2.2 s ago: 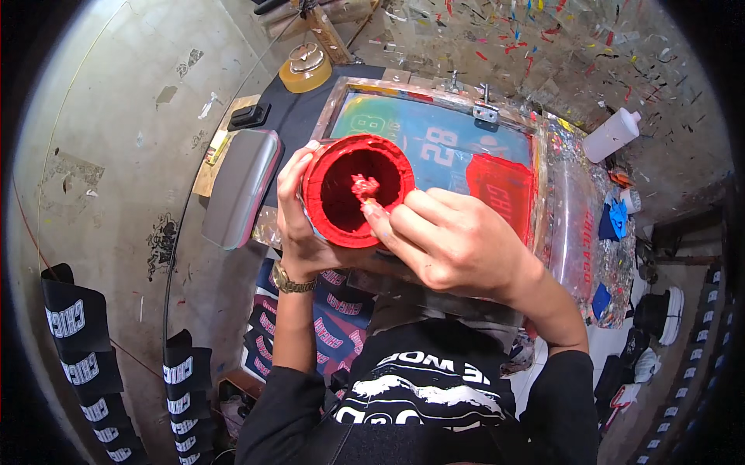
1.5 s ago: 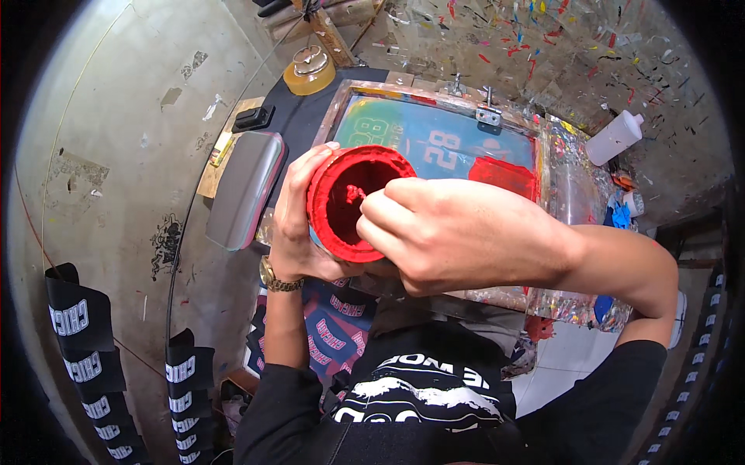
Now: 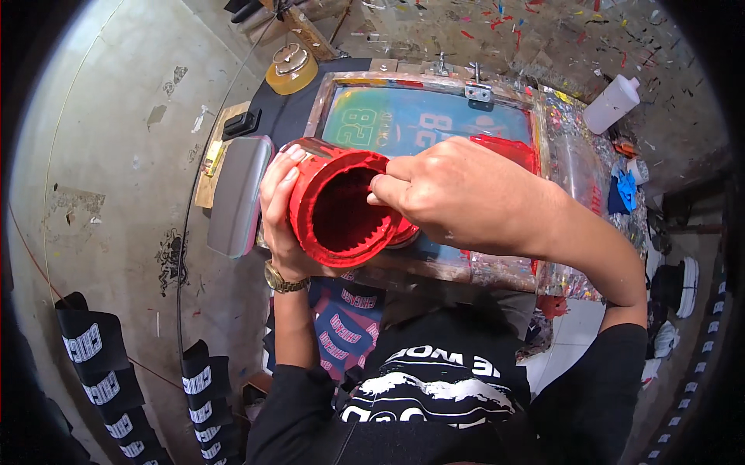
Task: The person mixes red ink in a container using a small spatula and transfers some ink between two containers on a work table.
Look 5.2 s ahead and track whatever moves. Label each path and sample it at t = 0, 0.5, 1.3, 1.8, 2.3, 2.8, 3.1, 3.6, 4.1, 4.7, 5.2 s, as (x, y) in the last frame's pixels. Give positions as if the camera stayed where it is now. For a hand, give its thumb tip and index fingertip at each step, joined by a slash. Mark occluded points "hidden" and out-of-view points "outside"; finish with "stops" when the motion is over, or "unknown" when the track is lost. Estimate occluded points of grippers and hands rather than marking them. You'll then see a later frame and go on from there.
red ink tub with white label: (339, 204) (330, 208) (332, 182) (310, 174) stops
ink-coated spoon with pale handle tip: (365, 191) (354, 208) (372, 187) (415, 178) (425, 195) (425, 199) (424, 198) (424, 197) stops
right hand: (393, 207)/(401, 192) (378, 215)/(392, 219) (414, 182)/(406, 206) (476, 181)/(472, 193) (493, 207)/(487, 196) (494, 206)/(488, 193) (494, 204)/(486, 190) (489, 197)/(482, 185) (483, 195)/(477, 184) stops

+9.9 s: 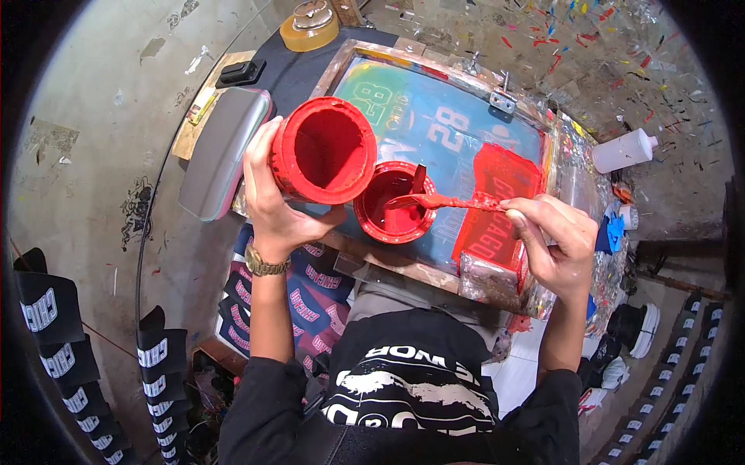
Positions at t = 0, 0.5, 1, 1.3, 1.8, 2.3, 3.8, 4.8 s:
red ink tub with white label: (324, 151) (324, 151) (326, 151) (325, 151) (328, 151) (331, 150) (643, 302) (634, 300)
red ink tub with dark sides: (395, 202) (395, 202) (395, 202) (395, 202) (395, 202) (395, 202) (395, 202) (474, 281)
ink-coated spoon with pale handle tip: hidden hidden hidden (449, 203) (449, 203) (466, 162) hidden (650, 295)
left hand: (340, 189)/(281, 117) (340, 189)/(282, 118) (344, 190)/(283, 118) (342, 190)/(283, 119) (346, 189)/(285, 117) (349, 187)/(292, 115) (363, 229)/(291, 167) (465, 308)/(448, 223)

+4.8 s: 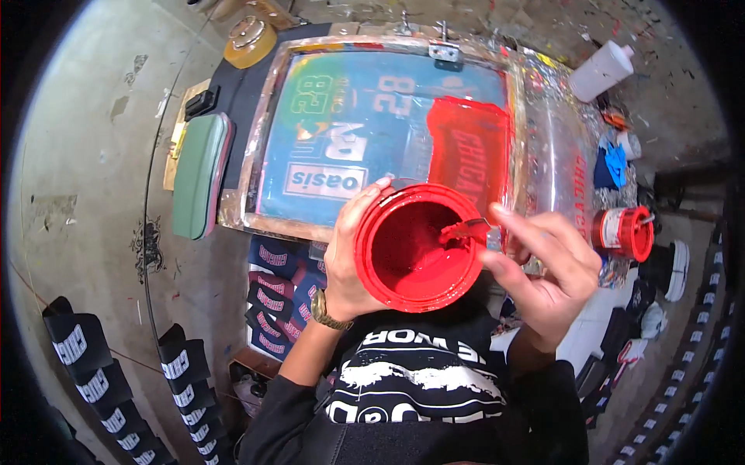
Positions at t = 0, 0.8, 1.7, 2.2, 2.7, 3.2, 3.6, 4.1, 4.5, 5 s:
red ink tub with dark sides: (419, 246) (426, 254) (428, 255) (429, 256) (432, 256) (433, 252) stops
ink-coated metal spoon with dark handle: (463, 231) (451, 241) (456, 238) (453, 251) (450, 260) (456, 245) (452, 246) (456, 242) (455, 246) (452, 251)
right hand: (490, 246)/(509, 205) (462, 264)/(473, 252) (477, 250)/(479, 245) (469, 263)/(482, 252) (468, 264)/(473, 253) (477, 251)/(478, 244) (475, 252)/(475, 244) (472, 252)/(473, 245) (480, 248)/(481, 243) (478, 246)/(479, 239)

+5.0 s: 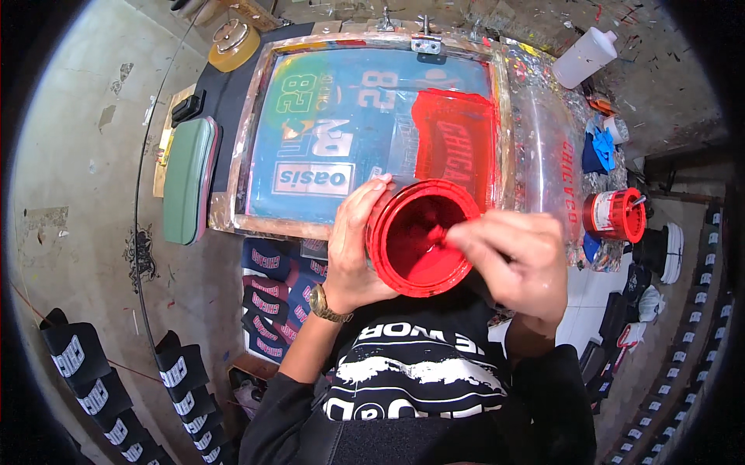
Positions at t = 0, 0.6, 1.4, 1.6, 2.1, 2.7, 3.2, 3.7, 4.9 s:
ink-coated metal spoon with dark handle: (438, 235) (436, 237) (437, 239) (437, 240) (438, 237) (437, 242) (438, 230) (433, 251) (437, 233)
right hand: (464, 228)/(464, 221) (462, 231)/(463, 223) (464, 235)/(462, 230) (469, 227)/(467, 222) (464, 241)/(465, 236) (463, 237)/(461, 232) (465, 229)/(465, 224) (461, 244)/(459, 239) (467, 229)/(465, 221)

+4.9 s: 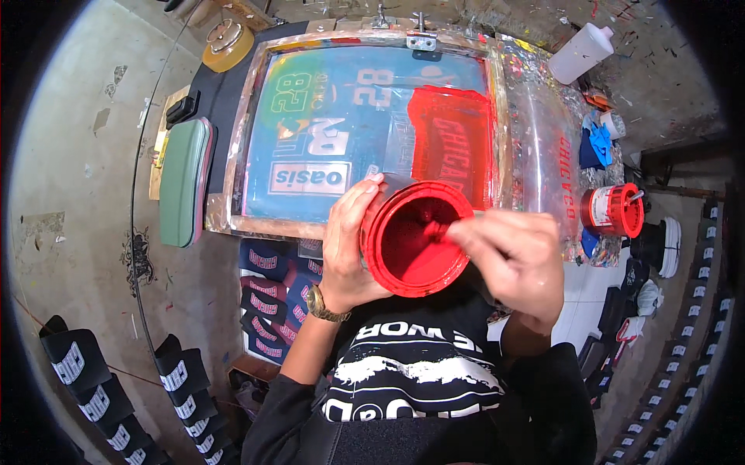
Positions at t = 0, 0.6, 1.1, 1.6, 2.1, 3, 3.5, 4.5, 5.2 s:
red ink tub with dark sides: (417, 237) (420, 246) (421, 252) (420, 253) (418, 252) (418, 244) (419, 240) (410, 230) (408, 228)
ink-coated metal spoon with dark handle: (434, 231) (443, 243) (445, 251) (468, 258) (486, 258) (443, 246) (458, 237) (459, 218) (464, 211)
left hand: (424, 267)/(376, 182) (419, 257)/(380, 193) (412, 251)/(379, 196) stops
right hand: (465, 226)/(463, 218) (463, 243)/(468, 237) (480, 243)/(488, 240) (509, 272)/(513, 246) (530, 284)/(526, 254) (447, 271)/(459, 243) (530, 193)/(522, 208) (552, 150)/(536, 142) (560, 151)/(542, 152)

